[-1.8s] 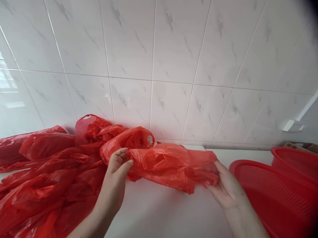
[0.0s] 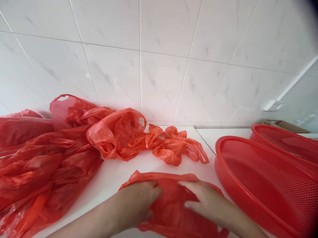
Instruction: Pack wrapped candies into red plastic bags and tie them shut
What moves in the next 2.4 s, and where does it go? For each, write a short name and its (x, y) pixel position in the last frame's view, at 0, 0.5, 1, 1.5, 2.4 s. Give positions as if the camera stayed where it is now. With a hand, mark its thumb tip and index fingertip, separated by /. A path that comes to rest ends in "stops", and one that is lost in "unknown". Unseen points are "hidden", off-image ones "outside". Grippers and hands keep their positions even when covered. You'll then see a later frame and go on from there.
red plastic bag: (171, 204) (173, 190) (174, 185) (172, 174) (173, 174)
crumpled red plastic bag: (175, 146) (175, 146) (173, 145) (168, 133) (170, 133)
left hand: (156, 211)/(159, 204) (150, 182)/(157, 170) (157, 182)/(160, 172) (154, 181)/(156, 164) (151, 177)/(153, 161)
right hand: (190, 204)/(177, 185) (191, 170)/(186, 181) (178, 159)/(189, 139) (174, 137)/(180, 125) (193, 181)/(188, 173)

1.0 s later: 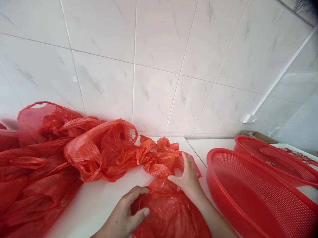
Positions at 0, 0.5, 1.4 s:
red plastic bag: (168, 210) (165, 196) (166, 194)
crumpled red plastic bag: (166, 160) (160, 146) (163, 147)
left hand: (149, 209)/(152, 195) (145, 207)/(148, 184) (142, 200)/(144, 180)
right hand: (171, 176)/(182, 153) (167, 151)/(173, 138) (187, 201)/(182, 192)

